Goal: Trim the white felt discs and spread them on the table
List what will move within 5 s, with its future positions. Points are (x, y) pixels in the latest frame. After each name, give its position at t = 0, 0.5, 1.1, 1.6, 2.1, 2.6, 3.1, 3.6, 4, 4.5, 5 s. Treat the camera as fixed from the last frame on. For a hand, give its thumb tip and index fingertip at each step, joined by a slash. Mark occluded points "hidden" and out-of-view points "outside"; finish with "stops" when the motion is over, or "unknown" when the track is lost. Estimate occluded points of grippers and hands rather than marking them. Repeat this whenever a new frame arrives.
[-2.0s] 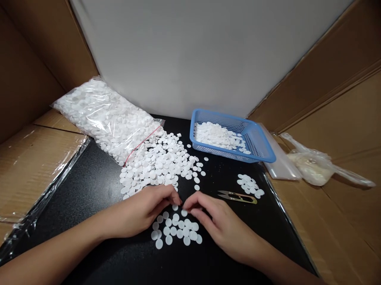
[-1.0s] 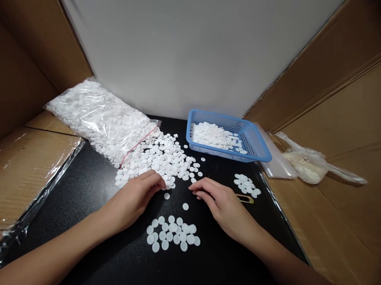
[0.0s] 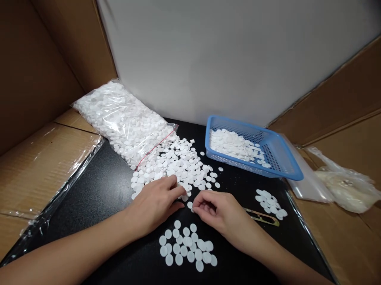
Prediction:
white felt disc: hidden hidden hidden hidden hidden hidden (213, 189) (243, 193) stops
left hand: (177, 201)/(181, 197) (176, 209)/(178, 216) (176, 196)/(177, 199) (173, 189)/(177, 198) (178, 194)/(183, 195) (179, 193)/(179, 198) (171, 191)/(175, 196) (179, 197)/(181, 198) (177, 195)/(179, 200) (171, 198)/(179, 204) (164, 187)/(171, 195)
right hand: (197, 206)/(197, 214) (193, 203)/(193, 208) (198, 205)/(199, 210) (192, 206)/(189, 213) (234, 192)/(235, 198) (210, 191)/(214, 193) (214, 189)/(216, 192) (198, 199)/(197, 206) (200, 207)/(203, 213) (196, 206)/(195, 211) (184, 207)/(180, 207)

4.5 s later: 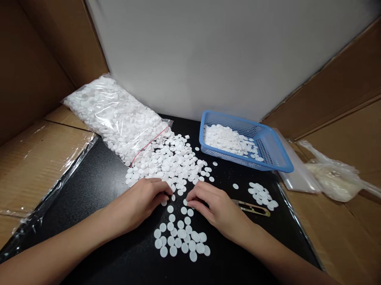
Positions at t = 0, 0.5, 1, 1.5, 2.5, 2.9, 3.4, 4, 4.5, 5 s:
left hand: (165, 194)/(173, 199) (158, 183)/(165, 190) (163, 200)/(172, 210) (169, 209)/(175, 220) (163, 203)/(168, 204) (164, 204)/(165, 206) (166, 199)/(167, 206) (160, 187)/(163, 195) (162, 186)/(166, 194) (160, 207)/(161, 209)
right hand: (190, 200)/(188, 206) (178, 202)/(174, 202) (189, 194)/(189, 202) (187, 208)/(180, 218) (184, 200)/(177, 199) (189, 202)/(185, 204) (182, 198)/(180, 202) (183, 198)/(184, 206) (188, 198)/(178, 198) (188, 190)/(184, 194)

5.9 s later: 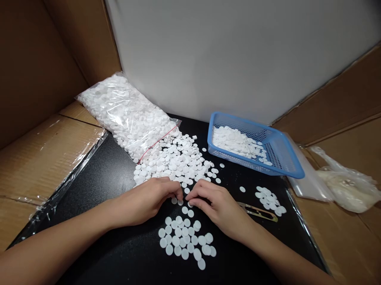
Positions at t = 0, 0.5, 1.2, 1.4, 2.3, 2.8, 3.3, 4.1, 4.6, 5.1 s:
metal thread snips: (258, 211) (258, 211) (258, 211) (258, 211) (258, 211) (258, 211) (258, 211) (258, 211) (258, 211) (244, 202)
white felt disc: hidden hidden hidden hidden hidden hidden hidden (197, 200) (200, 208) (197, 200)
left hand: (163, 197)/(181, 203) (172, 192)/(178, 198) (172, 194)/(173, 202) (169, 203)/(177, 205) (176, 196)/(179, 202) (173, 198)/(175, 207) (168, 198)/(170, 201) (168, 192)/(175, 196) (199, 208)/(200, 206) (206, 204)/(200, 197)
right hand: (190, 197)/(186, 203) (192, 189)/(187, 193) (195, 186)/(187, 193) (193, 183)/(185, 191) (193, 193)/(192, 195) (187, 206)/(188, 209) (196, 184)/(193, 190) (195, 201)/(198, 205) (200, 204)/(202, 207) (255, 207)/(252, 207)

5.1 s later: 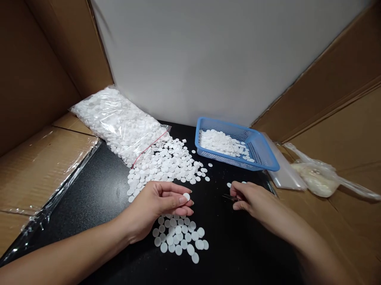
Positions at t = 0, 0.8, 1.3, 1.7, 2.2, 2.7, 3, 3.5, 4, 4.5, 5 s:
metal thread snips: (232, 199) (193, 200) (192, 199) (192, 200) (193, 203) (196, 199) (203, 195) (197, 205) (189, 208) (188, 209) (216, 181)
white felt disc: (186, 196) (187, 198) (187, 200) (188, 200) (188, 204) (186, 203) (186, 203) (187, 205) (185, 209) (184, 211) (184, 219)
left hand: (193, 198)/(189, 195) (193, 197)/(189, 196) (194, 200)/(189, 198) (195, 201)/(191, 199) (193, 203)/(192, 203) (193, 203)/(192, 203) (191, 206)/(193, 205) (193, 208)/(194, 206) (192, 213)/(191, 214) (190, 219)/(191, 217) (191, 228)/(192, 228)
right hand: (243, 202)/(239, 203) (203, 206)/(189, 183) (201, 206)/(188, 185) (202, 208)/(188, 186) (201, 209)/(188, 190) (204, 206)/(191, 188) (210, 202)/(198, 182) (204, 211)/(193, 192) (197, 213)/(187, 195) (198, 213)/(185, 197) (219, 186)/(212, 172)

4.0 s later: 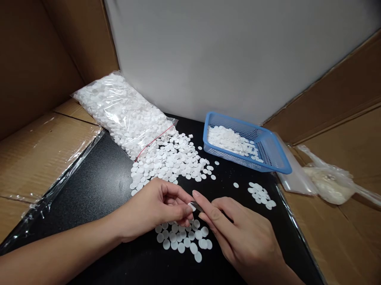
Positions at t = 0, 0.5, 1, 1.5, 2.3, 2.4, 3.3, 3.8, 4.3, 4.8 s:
metal thread snips: (197, 207) (196, 208) (224, 179) (233, 182) (249, 197) stops
white felt disc: (192, 207) (191, 209) (190, 217) hidden hidden hidden hidden hidden hidden hidden
left hand: (200, 212)/(199, 213) (197, 219)/(199, 216) (198, 227)/(198, 227) (182, 231)/(187, 241) (183, 214)/(193, 205) (174, 204)/(187, 201) (169, 198)/(172, 169) (171, 191)/(180, 180) (169, 188)/(168, 188) (171, 195)/(174, 193)
right hand: (205, 212)/(195, 193) (205, 212)/(192, 194) (227, 184)/(220, 169) (233, 183)/(229, 176) (202, 218)/(197, 202) (191, 239)/(189, 201) (176, 186)/(163, 174) (192, 186)/(186, 185) (185, 191)/(183, 197) (181, 185)/(179, 183)

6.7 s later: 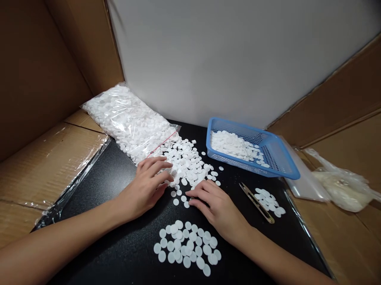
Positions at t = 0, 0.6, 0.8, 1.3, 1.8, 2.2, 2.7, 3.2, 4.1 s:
left hand: (164, 181)/(171, 184) (164, 190)/(172, 193) (162, 178)/(166, 183) (163, 187)/(164, 190) (161, 199)/(159, 188) (172, 204)/(169, 194) (170, 209)/(170, 210) (177, 200)/(180, 201) (198, 204)/(198, 203)
right hand: (191, 197)/(185, 195) (183, 194)/(180, 194) (181, 195)/(183, 199) (181, 193)/(183, 202) (182, 188)/(181, 192) (182, 200)/(180, 192) (185, 192)/(182, 191) (211, 196)/(207, 197) (196, 202)/(195, 208)

